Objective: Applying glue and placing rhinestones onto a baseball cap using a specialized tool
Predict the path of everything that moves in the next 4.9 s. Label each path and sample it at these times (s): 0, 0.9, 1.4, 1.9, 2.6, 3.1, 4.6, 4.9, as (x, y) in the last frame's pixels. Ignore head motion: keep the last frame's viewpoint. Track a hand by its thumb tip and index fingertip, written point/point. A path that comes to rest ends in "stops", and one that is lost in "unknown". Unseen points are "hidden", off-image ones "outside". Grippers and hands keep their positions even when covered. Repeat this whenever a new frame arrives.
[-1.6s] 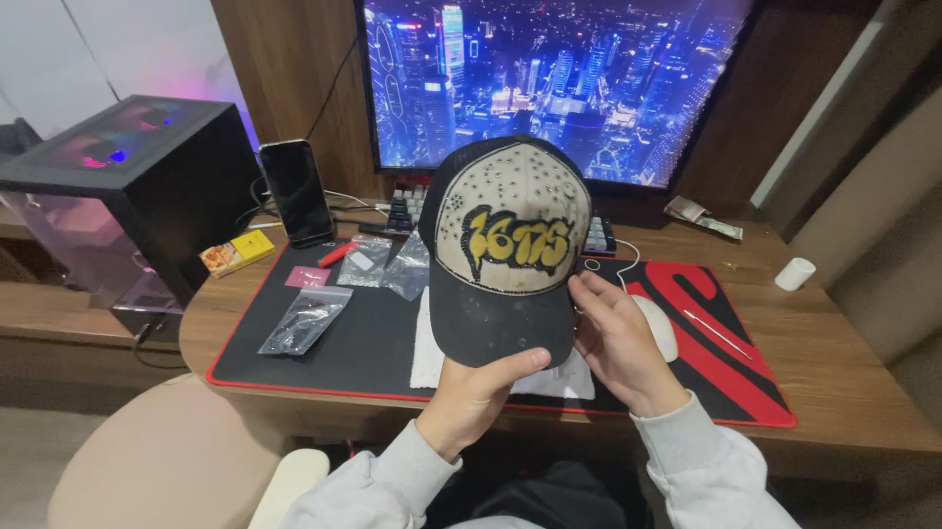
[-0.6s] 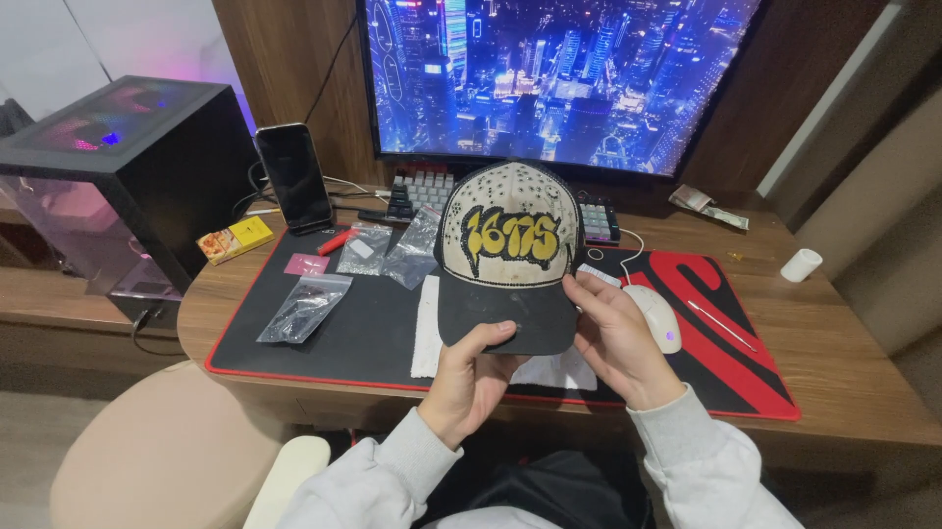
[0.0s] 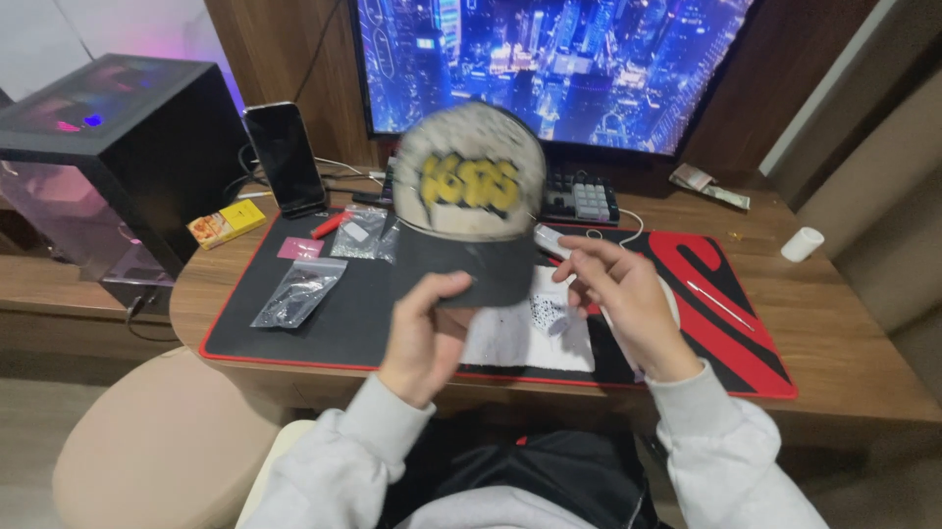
black and cream baseball cap: (468, 203) (263, 138) (361, 261) (380, 273) stops
B-7000 glue tube: (553, 241) (537, 233) (571, 193) (528, 323) (493, 426) (483, 412) (482, 421) (490, 401)
small white glue nozzle cap: hidden (515, 226) (549, 163) hidden hidden (433, 407) hidden (422, 401)
left hand: (457, 276)/(468, 260) (273, 201)/(271, 183) (385, 306)/(372, 308) (431, 390)/(432, 383) (422, 418)/(436, 416) (433, 418)/(435, 402) (434, 406)/(422, 426) (406, 380)/(383, 427)
right hand: (574, 254)/(559, 244) (530, 243)/(540, 217) (557, 202)/(569, 164) (519, 341)/(487, 296) (469, 445)/(445, 435) (471, 432)/(438, 402) (467, 443)/(436, 410) (481, 428)/(450, 394)

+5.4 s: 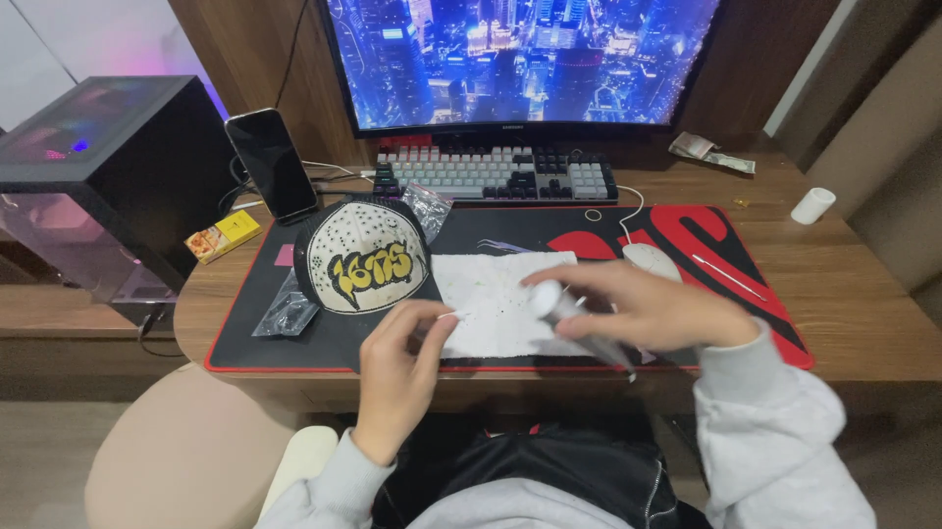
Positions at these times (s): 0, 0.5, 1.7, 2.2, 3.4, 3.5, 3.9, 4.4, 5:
black and cream baseball cap: (364, 264) (364, 264) (364, 264) (356, 252) (530, 219) (529, 230) (534, 237) (532, 249) (532, 246)
B-7000 glue tube: (577, 320) (695, 253) (642, 255) (640, 245) (824, 237) (807, 256) (786, 316) (784, 346) (762, 368)
small white glue nozzle cap: (449, 314) (547, 248) (524, 247) (524, 247) hidden hidden hidden hidden hidden
left hand: (452, 319)/(454, 320) (531, 249)/(540, 247) (398, 363)/(406, 374) (342, 290)/(342, 264) (534, 311)/(529, 266) (544, 325)/(538, 265) (560, 349)/(565, 289) (624, 384)/(602, 291) (572, 334)/(562, 273)
right hand: (558, 332)/(521, 286) (684, 248)/(664, 191) (638, 232)/(648, 222) (639, 229)/(603, 217) (785, 241)/(720, 180) (734, 270)/(686, 200) (647, 318)/(680, 238) (663, 344)/(667, 272) (623, 370)/(633, 284)

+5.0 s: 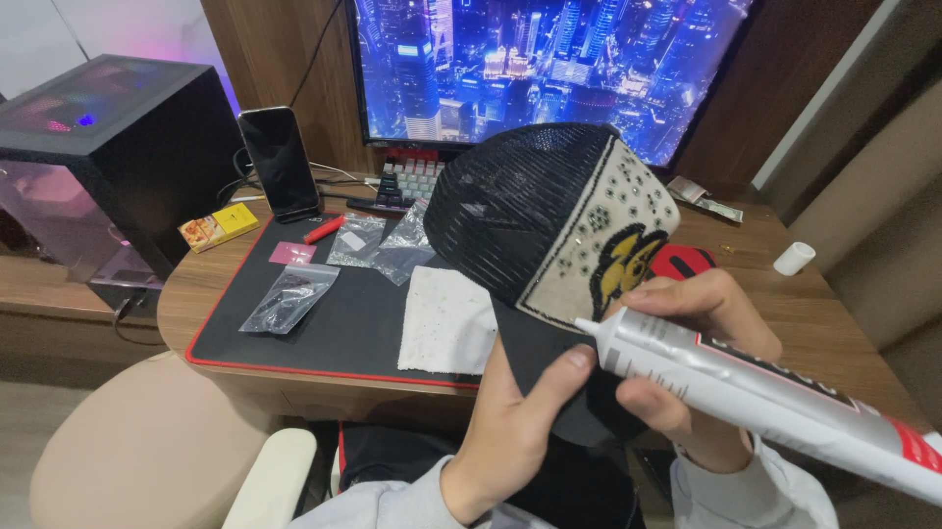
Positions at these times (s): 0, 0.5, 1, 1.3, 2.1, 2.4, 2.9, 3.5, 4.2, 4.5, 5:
black and cream baseball cap: (551, 262) (541, 279) (552, 285) stops
B-7000 glue tube: (765, 398) (720, 423) (733, 422) (729, 423) (734, 417) (729, 415) stops
left hand: (579, 352)/(572, 293) (548, 346)/(554, 288) (568, 369)/(558, 293) (564, 365)/(552, 282) stops
right hand: (631, 390)/(642, 309) (577, 375)/(626, 310) (596, 375)/(632, 314) (599, 375)/(636, 318) (606, 362)/(640, 315) (605, 362)/(643, 313) (604, 355)/(642, 313) stops

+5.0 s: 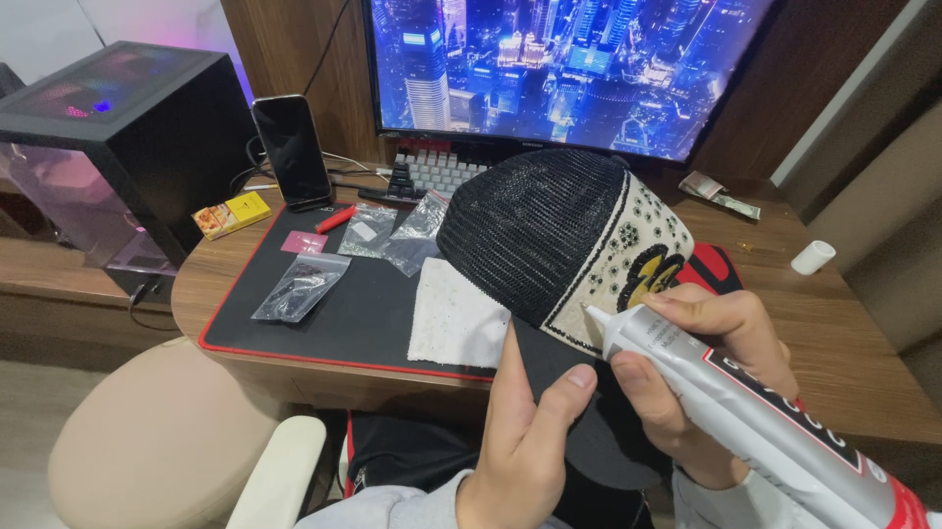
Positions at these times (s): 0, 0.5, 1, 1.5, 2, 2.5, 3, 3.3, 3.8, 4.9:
black and cream baseball cap: (565, 281) (566, 281) (565, 284) (396, 195) (307, 165) (321, 169) (339, 174) (339, 176) (341, 175) (426, 211)
B-7000 glue tube: (745, 414) (753, 413) (770, 412) (745, 251) (643, 259) (580, 228) (552, 260) (554, 262) (552, 263) (564, 252)
left hand: (582, 369)/(564, 281) (582, 369)/(563, 279) (577, 368)/(562, 286) (375, 257)/(393, 235) (290, 216)/(287, 219) (300, 215)/(291, 207) (320, 221)/(315, 217) (322, 223)/(316, 205) (325, 222)/(319, 212) (412, 253)/(403, 213)
right hand: (623, 352)/(660, 310) (630, 349)/(666, 312) (663, 359)/(691, 308) (674, 222)/(694, 170) (619, 232)/(635, 193) (565, 237)/(568, 201) (551, 276)/(532, 243) (573, 262)/(543, 238) (573, 260)/(541, 256) (622, 210)/(620, 213)

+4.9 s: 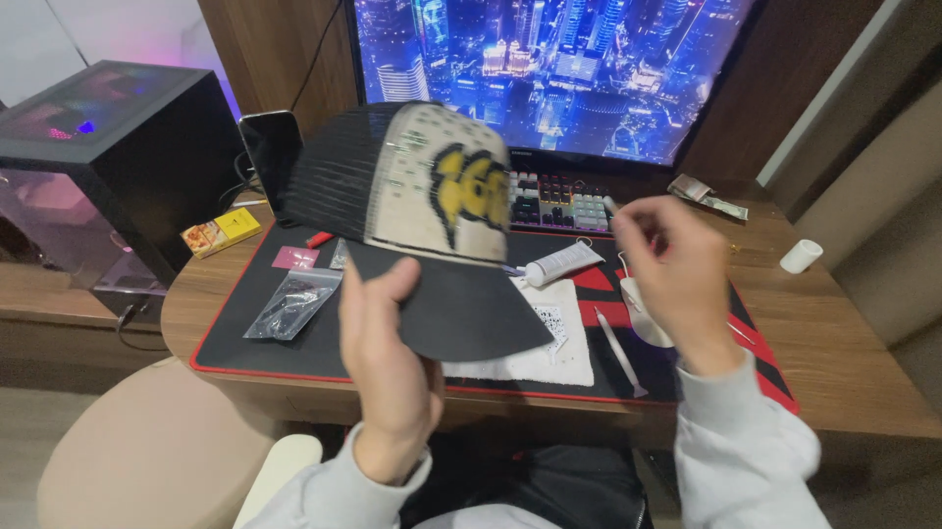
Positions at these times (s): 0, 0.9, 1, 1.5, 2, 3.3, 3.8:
black and cream baseball cap: (419, 228) (529, 292) stops
left hand: (406, 273)/(396, 230) (542, 361)/(533, 277) stops
right hand: (620, 219)/(617, 222) (595, 310)/(605, 299) (598, 311)/(607, 302) (596, 315)/(609, 311) stops

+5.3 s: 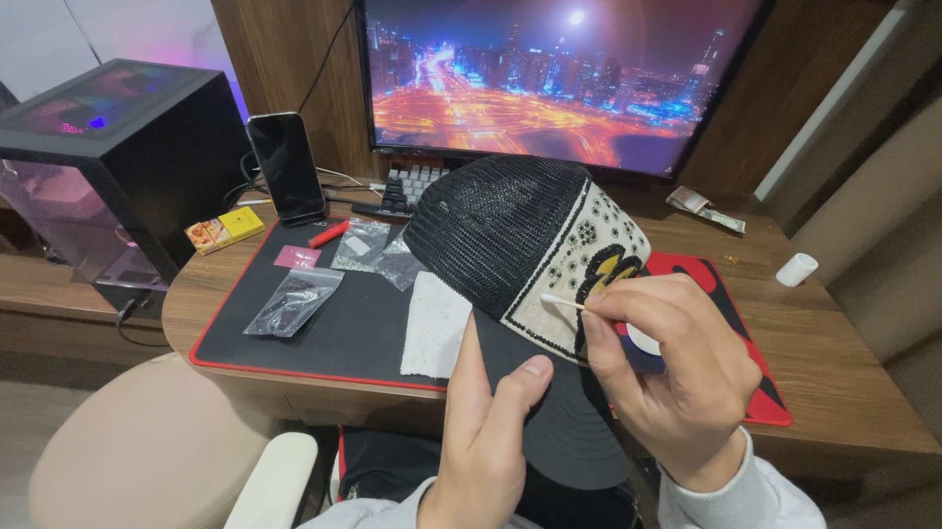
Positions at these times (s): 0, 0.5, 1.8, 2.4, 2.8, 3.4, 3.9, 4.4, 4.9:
black and cream baseball cap: (531, 291) (534, 292) (538, 307) (532, 316) (339, 205) (258, 183) (273, 185) (282, 185) (302, 192)
cotton swab: hidden hidden (589, 291) (572, 276) (559, 292) stops
white rhinestone picker pen: hidden hidden hidden hidden (616, 362) (616, 362) (629, 369) (620, 296) (600, 286)
left hand: (541, 361)/(536, 278) (546, 360)/(538, 276) (525, 340)/(532, 280) (516, 313)/(531, 263) (315, 257)/(312, 249) (217, 239)/(207, 212) (232, 238)/(219, 187) (241, 236)/(236, 198) (259, 235)/(252, 211)
right hand: (593, 312)/(600, 308) (600, 308)/(606, 306) (616, 293)/(621, 295) (605, 285)/(609, 287) (619, 232)/(615, 236) (565, 298)/(566, 297) (599, 332)/(598, 317) (601, 288)/(586, 254) (568, 300)/(561, 312)

